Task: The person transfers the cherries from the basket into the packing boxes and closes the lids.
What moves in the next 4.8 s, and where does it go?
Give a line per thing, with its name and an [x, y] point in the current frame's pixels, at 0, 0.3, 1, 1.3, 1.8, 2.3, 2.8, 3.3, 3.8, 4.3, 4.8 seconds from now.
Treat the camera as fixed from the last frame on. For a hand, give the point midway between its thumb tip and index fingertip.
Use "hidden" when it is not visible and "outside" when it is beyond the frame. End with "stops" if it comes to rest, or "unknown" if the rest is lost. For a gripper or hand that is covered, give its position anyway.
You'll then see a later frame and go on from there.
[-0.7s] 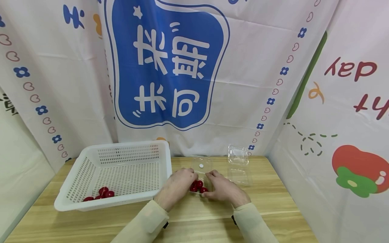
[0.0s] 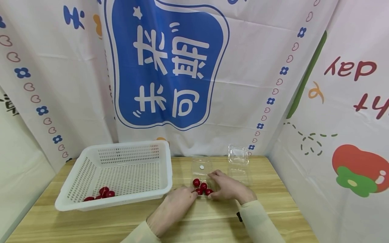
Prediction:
left hand: [186, 198] [186, 199] [186, 199] [186, 200] [186, 199] [187, 198] [187, 198] [188, 200] [185, 203] [183, 201] [188, 191]
right hand: [203, 184] [203, 184] [209, 162] [207, 164] [206, 162] [208, 159] [211, 164] [206, 174] [201, 182] [201, 186] [205, 186]

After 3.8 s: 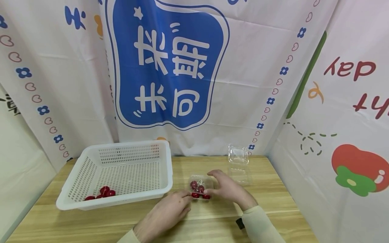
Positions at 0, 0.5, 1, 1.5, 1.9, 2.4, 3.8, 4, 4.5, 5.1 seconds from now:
dark red cherry: [194, 184] [194, 184] [200, 183] [199, 183] [198, 182] [199, 181] [195, 178] stops
left hand: [185, 203] [184, 201] [189, 190] [189, 184] [190, 182] [189, 183] [186, 180] stops
right hand: [201, 182] [202, 186] [205, 185] [206, 185] [204, 184] [209, 185] [207, 182] [207, 181] [206, 179] [206, 183]

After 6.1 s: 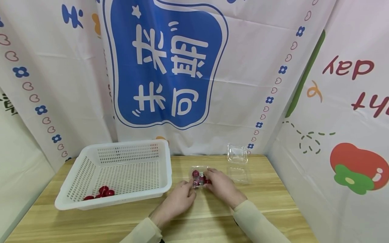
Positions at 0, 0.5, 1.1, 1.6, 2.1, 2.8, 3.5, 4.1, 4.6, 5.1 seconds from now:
dark red cherry: [196, 173] [196, 166] [195, 158] [196, 154] stops
clear clamshell box with white sticker: [201, 178] [200, 170] [199, 162] [200, 157] stops
left hand: [189, 184] [191, 187] [194, 192] [193, 193] [194, 193] [193, 196] stops
right hand: [199, 179] [198, 172] [197, 165] [197, 159] [198, 158] [204, 158] [219, 161] [228, 168] [231, 172] [230, 173]

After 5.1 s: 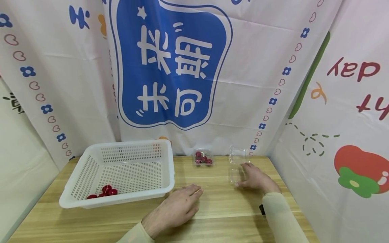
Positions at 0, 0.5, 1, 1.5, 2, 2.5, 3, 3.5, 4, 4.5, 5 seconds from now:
clear clamshell box: [239, 168] [235, 174] [229, 177] [227, 178] [224, 181] [222, 183] [219, 188] [218, 188] [214, 190] [212, 188] [211, 188]
left hand: [194, 198] [194, 198] [199, 199] [206, 198] [204, 195] [200, 194] [200, 193] [199, 193] [196, 189] [184, 180] [165, 174]
right hand: [233, 174] [229, 178] [223, 182] [219, 185] [218, 187] [216, 189] [212, 192] [211, 190] [208, 188] [205, 186] [204, 185]

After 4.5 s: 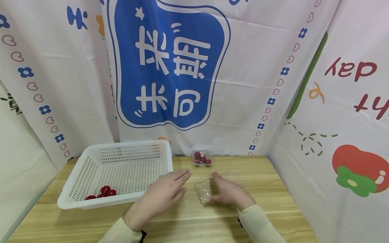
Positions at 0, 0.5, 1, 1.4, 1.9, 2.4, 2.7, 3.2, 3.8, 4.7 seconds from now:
dark red cherry: [105, 190] [105, 190] [105, 190] [105, 190] [105, 190] [105, 190] [105, 190] [107, 186] [111, 178] [132, 171]
left hand: [183, 180] [163, 174] [145, 173] [130, 173] [114, 175] [107, 180] [104, 184] [104, 189] [109, 180] [131, 174]

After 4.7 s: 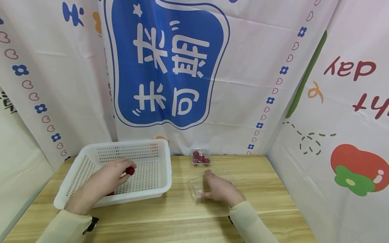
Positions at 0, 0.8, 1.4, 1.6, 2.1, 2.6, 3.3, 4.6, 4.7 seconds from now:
dark red cherry: [130, 171] [157, 167] [172, 165] [177, 165] [187, 171] [193, 178] [193, 183] stops
left hand: [128, 173] [155, 168] [170, 166] [174, 166] [184, 173] [189, 179] [187, 184] [161, 168] [157, 168]

